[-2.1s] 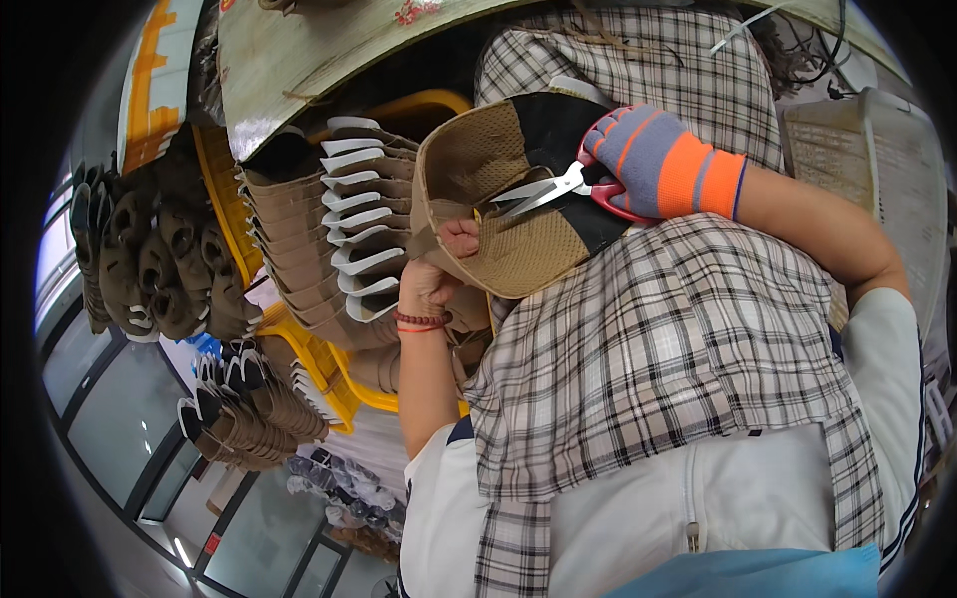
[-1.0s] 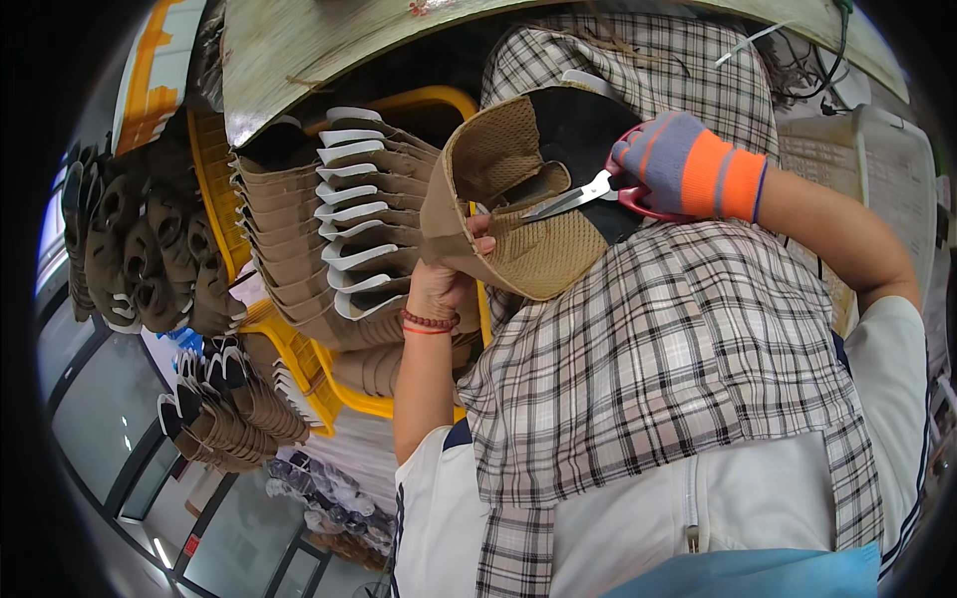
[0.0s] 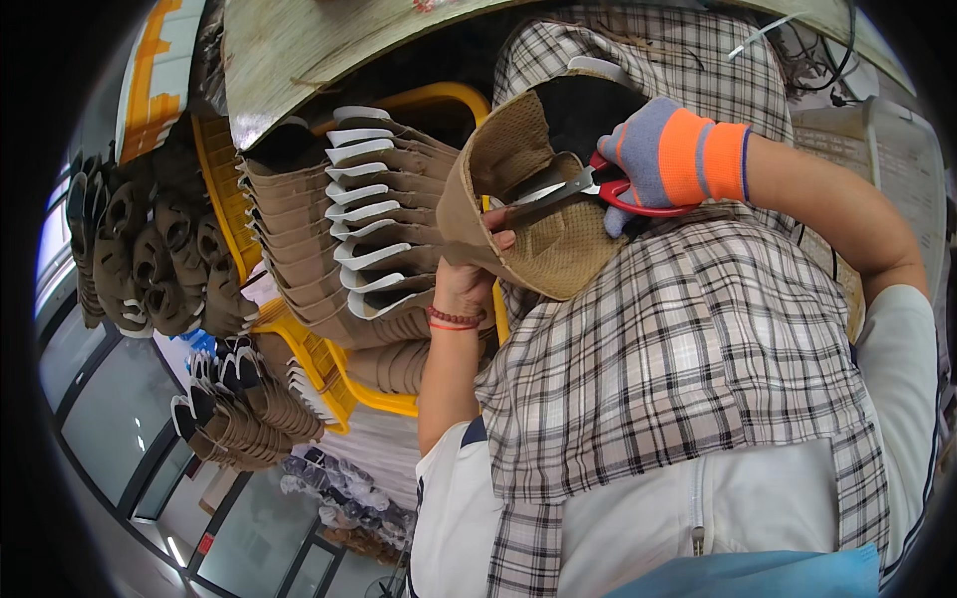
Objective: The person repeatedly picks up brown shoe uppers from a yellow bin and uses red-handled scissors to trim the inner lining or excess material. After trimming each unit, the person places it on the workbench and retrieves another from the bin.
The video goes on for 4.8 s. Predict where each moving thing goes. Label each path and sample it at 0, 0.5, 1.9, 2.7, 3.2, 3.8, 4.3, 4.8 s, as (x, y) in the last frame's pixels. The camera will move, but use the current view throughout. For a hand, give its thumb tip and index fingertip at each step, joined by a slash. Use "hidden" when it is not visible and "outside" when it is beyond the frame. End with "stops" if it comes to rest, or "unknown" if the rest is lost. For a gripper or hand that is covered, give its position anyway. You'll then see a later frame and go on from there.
red-handled scissors: (586, 181) (578, 187) (562, 162) (681, 101) (699, 72) (759, 49) (641, 124) (633, 113)
brown shoe upper: (538, 185) (537, 187) (528, 184) outside outside stops
brown shoe upper: hidden hidden hidden hidden hidden (547, 7) (561, 154) (565, 158)
left hand: (511, 240)/(508, 210) (510, 239)/(506, 210) (461, 173)/(458, 150) outside unknown
right hand: (615, 203)/(627, 159) (617, 201)/(625, 168) (577, 191)/(633, 174) (706, 109)/(692, 157) (731, 84)/(698, 144) (784, 79)/(723, 91) (665, 135)/(662, 105) (658, 133)/(647, 104)

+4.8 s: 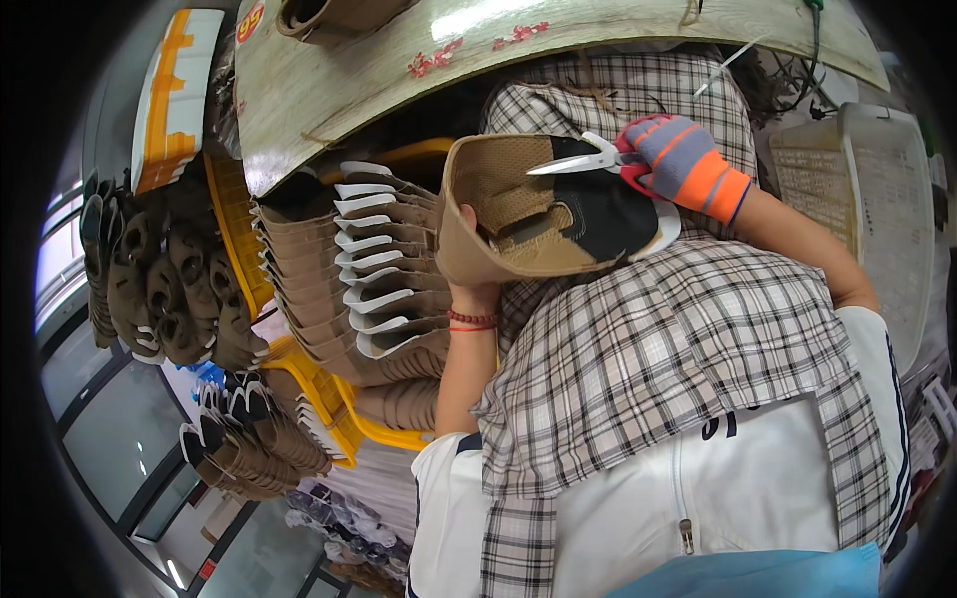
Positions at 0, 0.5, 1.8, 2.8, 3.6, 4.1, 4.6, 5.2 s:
red-handled scissors: (609, 158) (552, 168) (601, 220) (587, 218) (602, 227) (588, 214) (549, 237) (603, 208)
brown shoe upper: (547, 206) (544, 210) (522, 231) (526, 232) stops
left hand: (469, 212)/(458, 187) (460, 205)/(468, 177) (496, 280)/(480, 270) (504, 289)/(486, 278) (508, 287)/(502, 247) (500, 289)/(492, 265) (496, 292)/(489, 273) (501, 290)/(496, 268)
right hand: (632, 175)/(621, 149) (588, 161)/(577, 140) (623, 224)/(619, 198) (606, 230)/(606, 206) (627, 234)/(624, 209) (615, 227)/(608, 198) (587, 231)/(586, 210) (635, 208)/(621, 180)

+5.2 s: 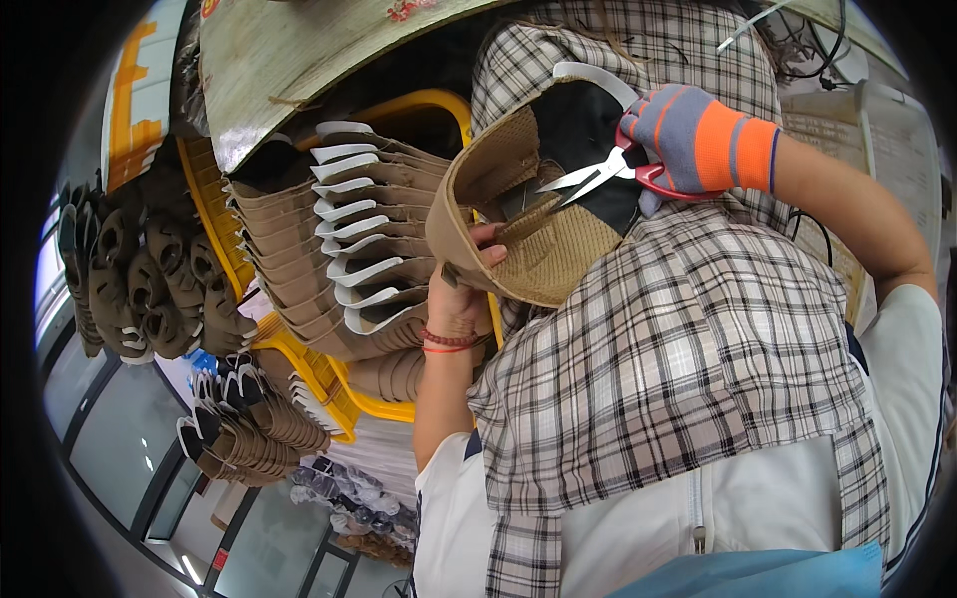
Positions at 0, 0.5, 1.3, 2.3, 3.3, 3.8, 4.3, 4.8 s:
red-handled scissors: (615, 164) (597, 176) (565, 196) (552, 165) (609, 141) (599, 137) (709, 93) (717, 80)
brown shoe upper: (532, 187) (530, 190) (529, 188) (528, 184) (532, 171) (529, 170) (490, 128) outside
left hand: (500, 254)/(494, 230) (501, 253)/(496, 228) (496, 251)/(496, 225) (430, 185)/(438, 159) (454, 147)/(455, 117) (457, 146)/(451, 116) (449, 135)/(477, 70) unknown
right hand: (651, 166)/(635, 134) (627, 179)/(623, 145) (602, 211)/(621, 174) (575, 171)/(644, 175) (622, 128)/(661, 189) (611, 152)/(656, 154) (755, 98)/(708, 147) (776, 102)/(716, 154)

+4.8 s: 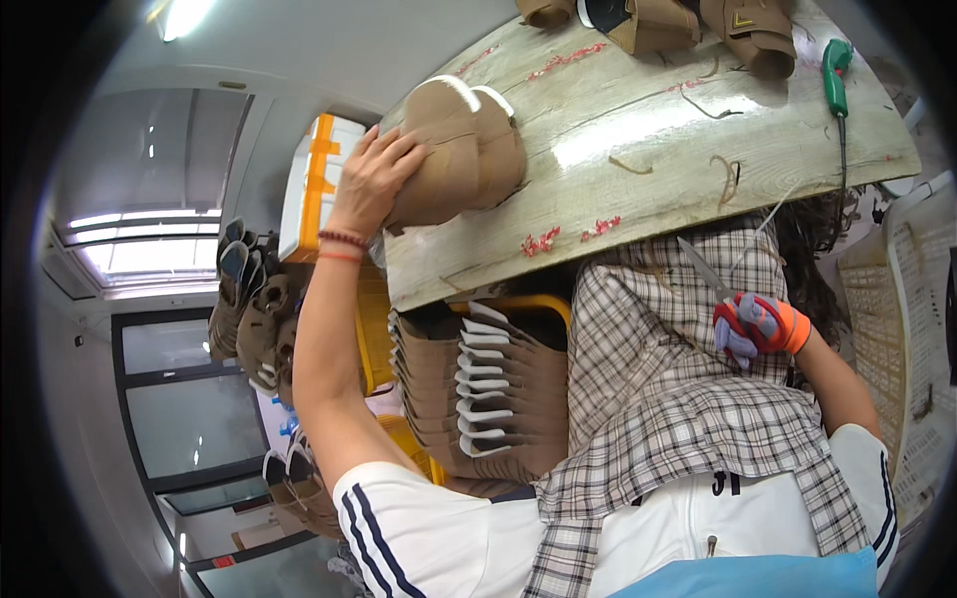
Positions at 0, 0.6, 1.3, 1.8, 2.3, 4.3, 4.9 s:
red-handled scissors: (722, 295) (721, 284) (744, 269) (676, 329) (667, 319) (622, 365) (665, 362)
brown shoe upper: (643, 22) (643, 22) (607, 333) (624, 336) (625, 346) (612, 358) (618, 359)
left hand: (406, 168)/(424, 146) (608, 46)/(585, 22) (542, 296)/(524, 311) (541, 371)/(543, 350) (561, 348)/(560, 326) (578, 401)/(588, 391) (583, 405)/(595, 391)
right hand: (756, 305)/(726, 348) (751, 295)/(716, 348) (739, 296)/(728, 293) (694, 335)/(690, 314) (684, 331)/(678, 309) (645, 360)/(644, 342) (680, 368)/(678, 344)

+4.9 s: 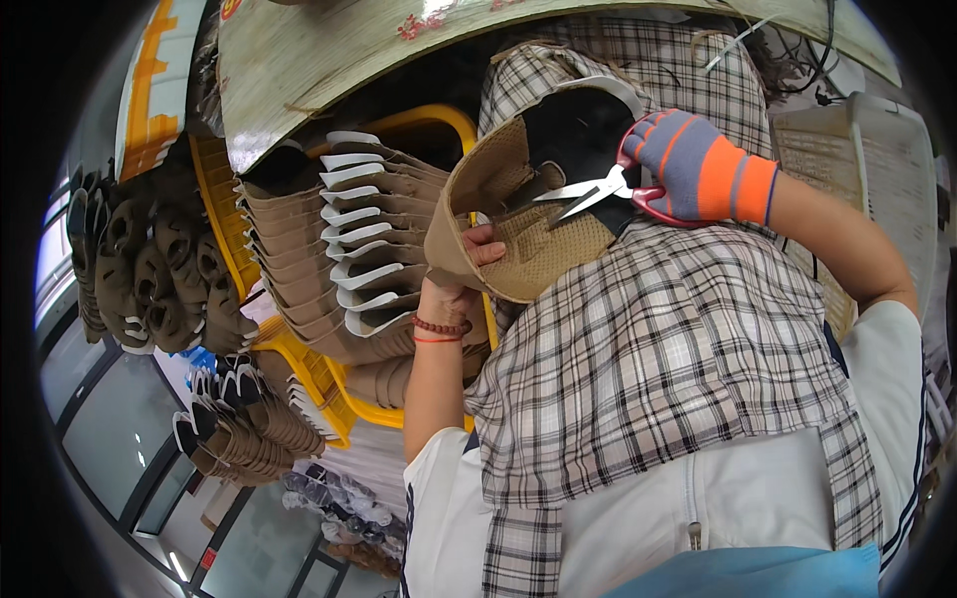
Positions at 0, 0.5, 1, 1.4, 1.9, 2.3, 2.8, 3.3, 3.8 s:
red-handled scissors: (615, 182) (620, 184) (586, 175) (559, 191) (571, 188) (553, 167) (535, 164) (558, 173) (625, 141)
brown shoe upper: (531, 191) (532, 192) (527, 193) (526, 192) (527, 192) (525, 178) (527, 181) (527, 172) (536, 158)
left hand: (498, 249)/(511, 229) (497, 247)/(512, 226) (499, 250)/(504, 225) (499, 254)/(489, 225) (500, 249)/(496, 223) (441, 188)/(449, 178) (429, 201)/(434, 175) (437, 183)/(438, 165) (468, 150)/(472, 130)
right hand: (637, 190)/(631, 159) (649, 185)/(641, 161) (614, 183)/(608, 149) (587, 233)/(591, 165) (598, 216)/(618, 173) (605, 173)/(627, 188) (532, 179)/(613, 187) (568, 211)/(615, 179) (634, 122)/(669, 185)

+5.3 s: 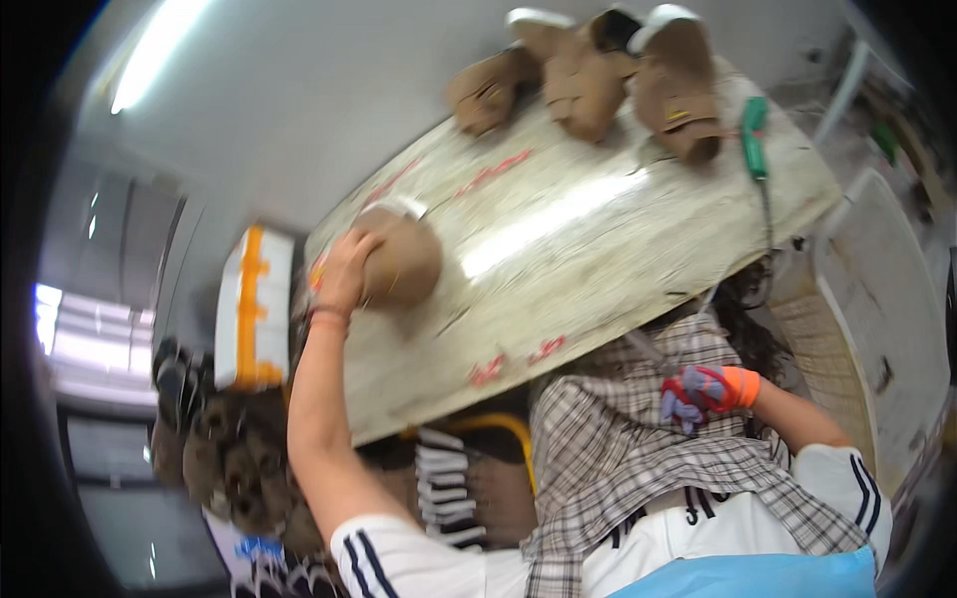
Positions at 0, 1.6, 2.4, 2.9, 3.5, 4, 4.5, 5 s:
red-handled scissors: (668, 371) (694, 335) (701, 346) (691, 327) (686, 342) (705, 330) stops
brown shoe upper: (389, 254) (445, 338) stops
brown shoe upper: (676, 90) (684, 91) (596, 177) (672, 312) (596, 279) (687, 284) (829, 289) (743, 274)
left hand: (368, 255)/(379, 241) (614, 149)/(602, 141) (489, 229)/(478, 221) (551, 285)/(539, 266) (493, 294)/(514, 279) (550, 241)/(568, 234) (682, 257)/(691, 254) (706, 261)/(706, 262)
right hand: (695, 374)/(671, 418) (707, 344)/(675, 384) (696, 380)/(681, 374) (696, 324)/(667, 367) (707, 338)/(673, 368) (724, 328)/(683, 369) (724, 331)/(687, 365) (714, 326)/(687, 362)

